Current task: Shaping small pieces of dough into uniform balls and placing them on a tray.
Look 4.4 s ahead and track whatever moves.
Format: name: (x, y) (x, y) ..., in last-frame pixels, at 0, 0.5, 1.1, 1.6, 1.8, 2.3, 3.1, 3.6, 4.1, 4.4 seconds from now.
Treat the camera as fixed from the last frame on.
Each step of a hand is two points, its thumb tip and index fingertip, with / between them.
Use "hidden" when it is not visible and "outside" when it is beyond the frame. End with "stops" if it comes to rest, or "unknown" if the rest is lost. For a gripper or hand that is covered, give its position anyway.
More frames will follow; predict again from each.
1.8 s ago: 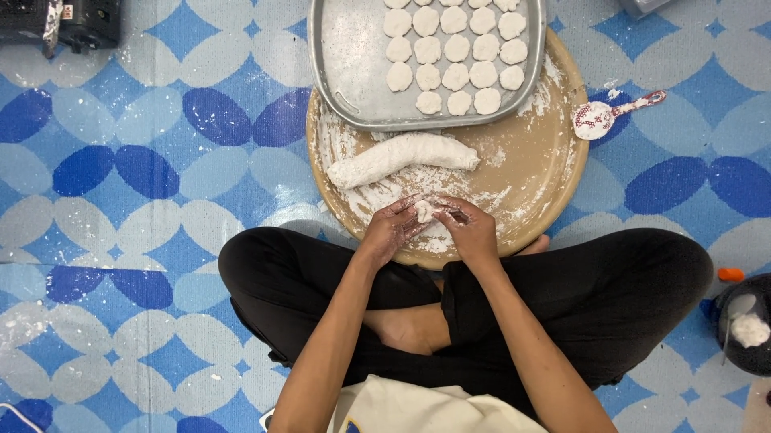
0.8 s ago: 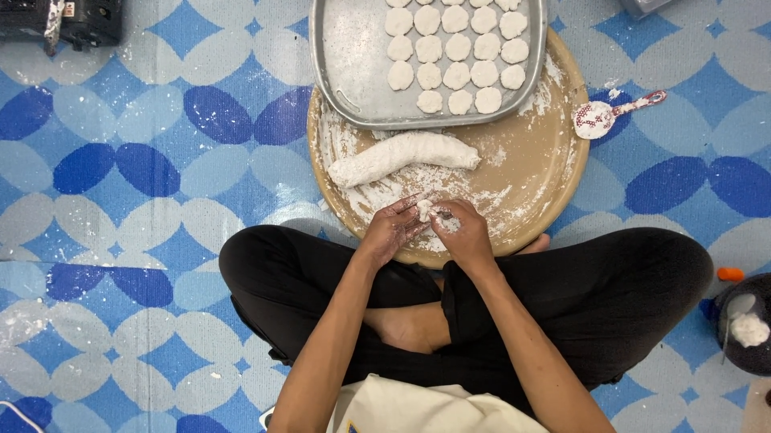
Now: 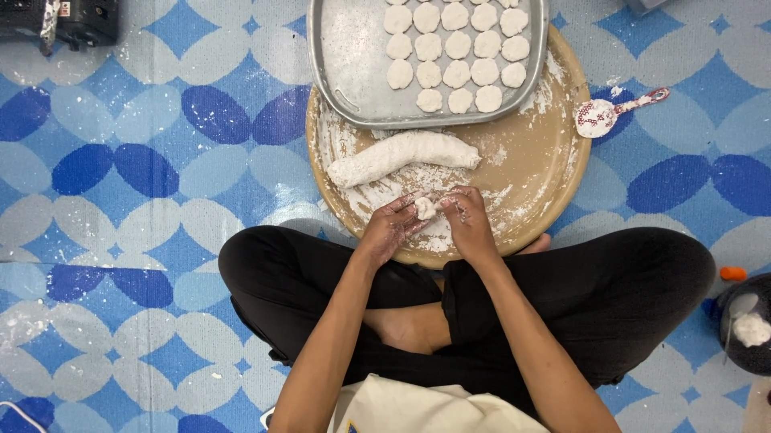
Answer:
left hand: (411, 209)/(417, 194) (412, 212)/(418, 197) (411, 209)/(415, 197) (420, 216)/(420, 203) (415, 207)/(415, 195) (414, 212)/(417, 205) (415, 208)/(415, 205) (423, 219)/(423, 205) (414, 207)/(418, 207) (421, 213)/(414, 199)
right hand: (445, 203)/(442, 207) (426, 219)/(433, 211) (427, 215)/(428, 199) (431, 221)/(450, 183) (427, 226)/(440, 189) (424, 221)/(425, 206) (418, 236)/(426, 191) (438, 210)/(439, 202) (436, 209)/(435, 194) (441, 204)/(438, 191)

